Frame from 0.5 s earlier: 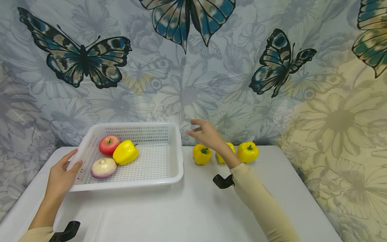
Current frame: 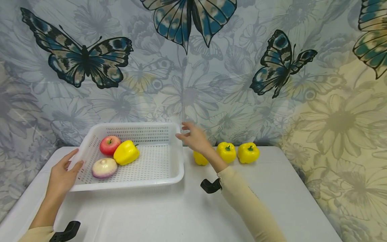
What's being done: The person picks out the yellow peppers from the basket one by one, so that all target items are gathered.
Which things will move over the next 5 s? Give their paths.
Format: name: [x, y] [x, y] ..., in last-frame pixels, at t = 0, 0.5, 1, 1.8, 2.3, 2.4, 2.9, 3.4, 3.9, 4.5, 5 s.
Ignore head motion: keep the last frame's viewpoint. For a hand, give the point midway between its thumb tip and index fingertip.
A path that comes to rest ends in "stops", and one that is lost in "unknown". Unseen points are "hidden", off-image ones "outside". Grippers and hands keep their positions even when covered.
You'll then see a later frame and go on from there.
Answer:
yellow bell pepper: [126, 153] [126, 153] [126, 153] [126, 153] [126, 153] [126, 153] [127, 152] [127, 149] [125, 145] [128, 142] [135, 140]
right hand: [184, 129] [164, 132] [155, 129] [139, 141] [137, 146] [137, 146] [133, 149] [134, 144] [130, 141] [132, 138] [139, 137]

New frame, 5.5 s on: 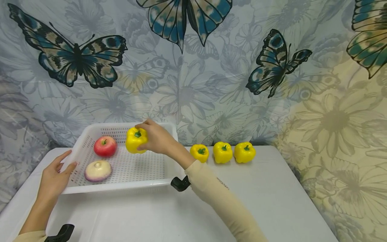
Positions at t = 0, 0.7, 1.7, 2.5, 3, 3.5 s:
yellow bell pepper: [137, 140] [152, 138] [177, 137] [214, 135] [234, 135] [263, 138]
right hand: [141, 139] [156, 137] [183, 137] [221, 136] [242, 135] [272, 138]

